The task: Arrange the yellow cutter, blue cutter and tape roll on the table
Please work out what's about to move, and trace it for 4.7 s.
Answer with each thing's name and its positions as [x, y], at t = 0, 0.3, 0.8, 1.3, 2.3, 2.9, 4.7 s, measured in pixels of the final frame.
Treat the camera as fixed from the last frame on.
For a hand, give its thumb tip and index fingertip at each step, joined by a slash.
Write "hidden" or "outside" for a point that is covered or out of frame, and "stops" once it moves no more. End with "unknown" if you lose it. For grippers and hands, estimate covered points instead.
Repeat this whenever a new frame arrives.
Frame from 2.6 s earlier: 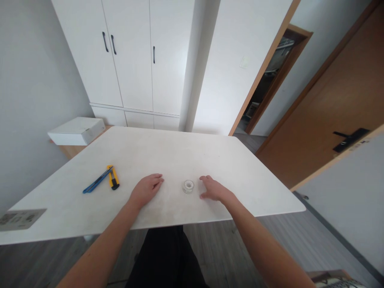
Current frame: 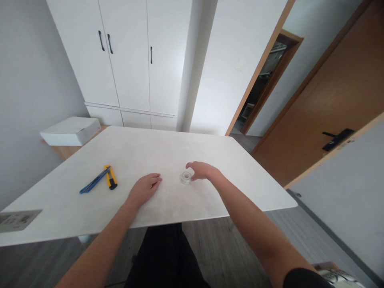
stack of small white tape rolls: [186, 178] [184, 178] [219, 166] stops
yellow cutter: [111, 178] [111, 178] [111, 178] [111, 178] [120, 164] [225, 175] [226, 177]
blue cutter: [94, 182] [94, 182] [94, 182] [94, 182] [94, 182] [94, 182] [117, 168]
right hand: [193, 181]/[187, 168] [187, 184]/[181, 176] [221, 171]/[217, 164] [222, 172]/[220, 161] [127, 165]/[129, 163] [232, 178]/[227, 174] [118, 169]/[122, 169]

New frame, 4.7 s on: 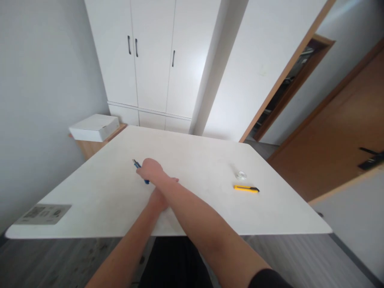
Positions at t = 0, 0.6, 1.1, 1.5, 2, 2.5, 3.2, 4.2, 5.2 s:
blue cutter: [141, 170] [254, 199] stops
right hand: [140, 171]/[144, 171] [257, 201]/[252, 199] [232, 193]/[228, 188] [195, 190]/[194, 183] stops

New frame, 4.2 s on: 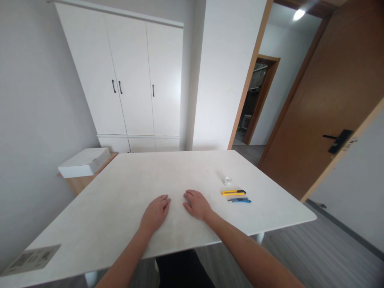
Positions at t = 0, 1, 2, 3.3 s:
stack of small white tape rolls: [228, 181] [228, 181] [228, 181] [205, 179]
yellow cutter: [234, 193] [234, 193] [230, 194] [205, 175]
blue cutter: [240, 200] [240, 200] [234, 194] [207, 174]
right hand: [185, 204]/[184, 196] [186, 204]/[185, 197] [239, 195]/[234, 195] [205, 180]/[207, 177]

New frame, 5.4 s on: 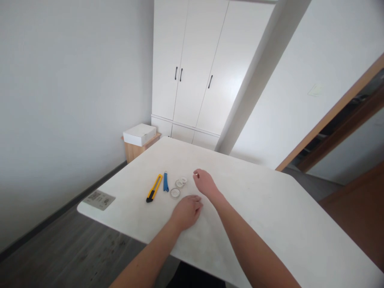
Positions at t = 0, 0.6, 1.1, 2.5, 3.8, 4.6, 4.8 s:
right hand: [196, 176]/[194, 175] [244, 229]/[244, 214] stops

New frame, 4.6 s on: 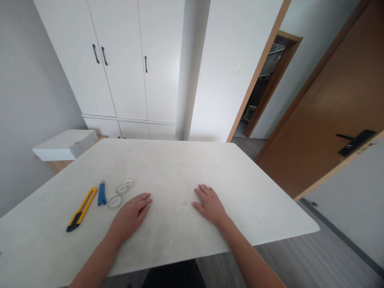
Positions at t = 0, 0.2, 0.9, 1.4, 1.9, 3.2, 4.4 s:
stack of small white tape rolls: [121, 192] [121, 192] [121, 192] [121, 192] [121, 192] [109, 203] [105, 208]
right hand: [194, 203]/[195, 190] [194, 203]/[195, 190] [194, 203]/[195, 190] [175, 193]/[173, 189] [131, 185]/[121, 180] [116, 208]/[107, 200] [114, 208]/[107, 203]

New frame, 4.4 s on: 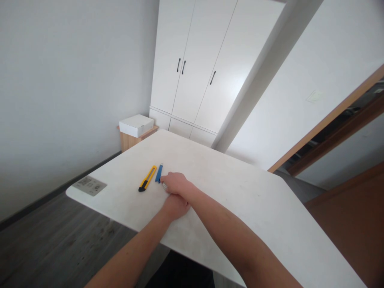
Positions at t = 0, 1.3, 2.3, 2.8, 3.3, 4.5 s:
stack of small white tape rolls: [165, 186] [224, 205] [227, 200] [227, 200] [227, 200] [229, 206]
left hand: [189, 200]/[191, 192] [193, 199]/[194, 199] stops
right hand: [166, 189]/[161, 183] [221, 212]/[216, 198] [253, 225]/[251, 217] [219, 185]/[215, 182] [139, 179]/[142, 177] [226, 209]/[224, 199]

